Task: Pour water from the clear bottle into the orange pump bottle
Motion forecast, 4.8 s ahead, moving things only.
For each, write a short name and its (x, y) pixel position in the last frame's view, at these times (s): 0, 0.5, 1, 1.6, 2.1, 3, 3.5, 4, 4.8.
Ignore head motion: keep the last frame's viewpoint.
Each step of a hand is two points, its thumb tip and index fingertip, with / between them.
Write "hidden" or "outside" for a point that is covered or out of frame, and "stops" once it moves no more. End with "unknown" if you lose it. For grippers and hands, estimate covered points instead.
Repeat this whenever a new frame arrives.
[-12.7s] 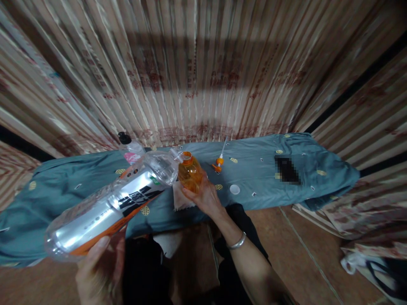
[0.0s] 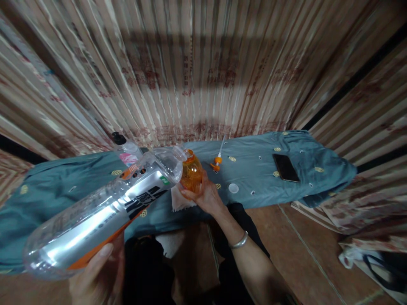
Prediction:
left hand: (119, 232)/(92, 220) (113, 231)/(83, 221) (116, 231)/(88, 218) (119, 233)/(95, 217) (118, 235)/(88, 217) (113, 234)/(85, 219) (113, 234)/(82, 218) (116, 235)/(90, 223) (117, 234)/(84, 220)

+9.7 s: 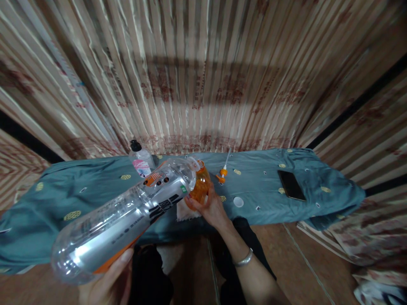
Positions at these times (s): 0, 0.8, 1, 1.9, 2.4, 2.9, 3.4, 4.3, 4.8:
left hand: (133, 239)/(105, 222) (131, 236)/(104, 221) (132, 238)/(103, 221) (132, 236)/(104, 218) (129, 244)/(102, 224) (129, 244)/(96, 221) (128, 246)/(100, 227) stops

